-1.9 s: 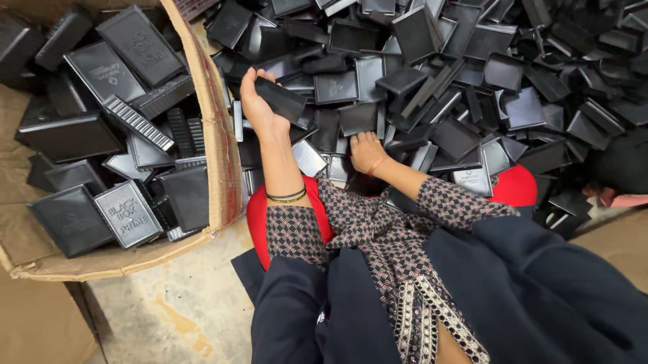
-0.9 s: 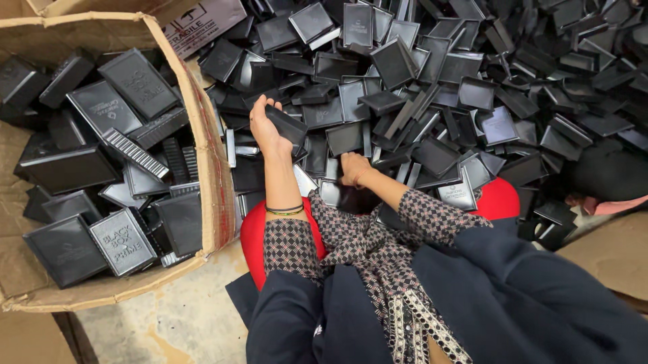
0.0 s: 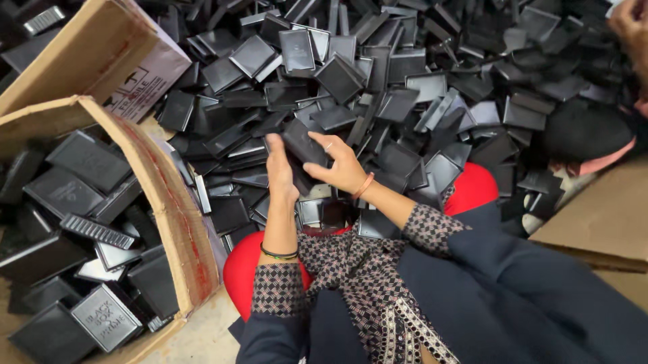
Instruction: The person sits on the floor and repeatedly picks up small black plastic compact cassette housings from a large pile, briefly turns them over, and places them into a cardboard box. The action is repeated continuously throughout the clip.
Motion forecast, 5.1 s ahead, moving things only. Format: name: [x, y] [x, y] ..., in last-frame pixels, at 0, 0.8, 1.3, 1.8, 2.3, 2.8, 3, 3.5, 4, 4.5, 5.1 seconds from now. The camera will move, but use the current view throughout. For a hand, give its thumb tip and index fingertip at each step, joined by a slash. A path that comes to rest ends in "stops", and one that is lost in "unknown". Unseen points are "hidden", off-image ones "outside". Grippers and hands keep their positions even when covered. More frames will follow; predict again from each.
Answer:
black plastic case base: [294, 170] [311, 186] [52, 255] hidden hidden hidden hidden hidden hidden hidden hidden
black embossed plastic case lid: [306, 144] [313, 179] [47, 249] [85, 270] stops
black plastic case base: hidden hidden [361, 141] [257, 229] [353, 218] [335, 205] [338, 206] [280, 224] hidden hidden hidden
black embossed plastic case lid: hidden hidden hidden hidden [356, 181] [338, 195] [335, 198] [265, 213] [9, 314] stops
black plastic case base: hidden hidden hidden hidden hidden hidden hidden hidden [332, 199] [291, 228] [334, 207]
left hand: [271, 138]/[290, 133] [278, 163]/[287, 168] [199, 217]/[146, 223] [240, 217]/[230, 208] [343, 179]/[348, 178] [289, 183]/[317, 168] [322, 182]/[318, 169] [273, 213]/[246, 194] [328, 202]/[274, 180] [247, 211]/[271, 201] [300, 188]/[312, 169]
right hand: [309, 170]/[311, 134] [330, 206]/[332, 189] [374, 160]/[371, 152] [366, 176]/[374, 159] [382, 182]/[374, 160] [350, 217]/[343, 186] [347, 220]/[344, 186] [362, 189]/[362, 169] [357, 209]/[354, 198] [343, 192]/[340, 171] [346, 222]/[344, 197]

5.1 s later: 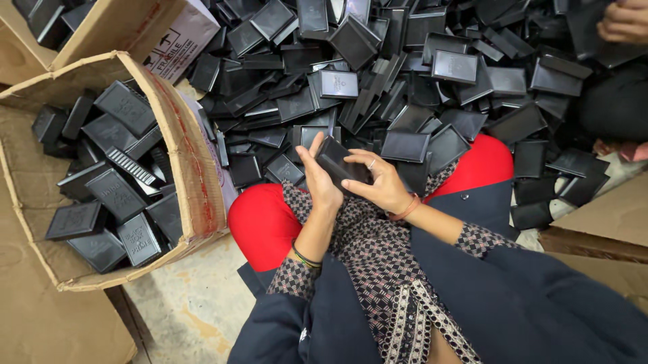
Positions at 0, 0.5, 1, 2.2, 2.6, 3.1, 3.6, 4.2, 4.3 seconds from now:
black plastic case lid: [344, 162] [327, 165] [86, 190] [70, 195] stops
black plastic case base: hidden hidden [443, 57] [325, 197] [335, 168] [325, 167] [262, 163] hidden hidden
black plastic case lid: hidden hidden hidden [344, 144] [339, 152] [332, 163] [296, 159] hidden hidden
left hand: [306, 149]/[322, 133] [333, 158]/[319, 136] [147, 175]/[195, 143] [305, 164]/[317, 166] [318, 142]/[335, 136] [287, 145]/[313, 137] [254, 151]/[233, 166] [266, 149]/[255, 146] [261, 148]/[253, 146]
right hand: [346, 185]/[346, 160] [344, 175]/[339, 168] [444, 89]/[455, 51] [359, 147]/[361, 143] [350, 176]/[349, 147] [339, 193]/[335, 165] [339, 163]/[339, 149] [324, 168]/[326, 169] [326, 161]/[327, 160]

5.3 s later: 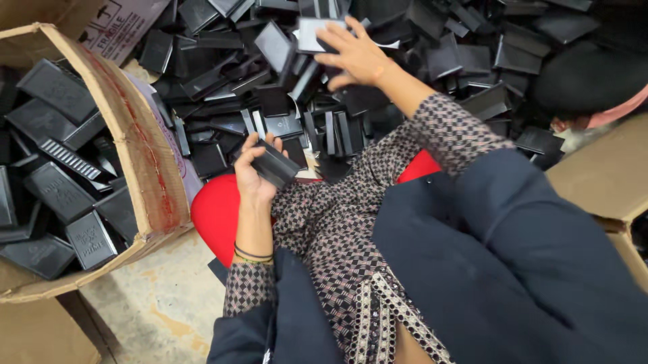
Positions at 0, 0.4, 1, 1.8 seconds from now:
black plastic case base: [274, 164] [274, 158] [272, 155] [262, 158]
left hand: [257, 151]/[252, 134] [257, 143]/[253, 131] [251, 135]/[250, 130] [244, 132]/[251, 126]
right hand: [334, 85]/[320, 53] [357, 151]/[371, 125] [345, 48]/[353, 15] [256, 93]/[252, 44]

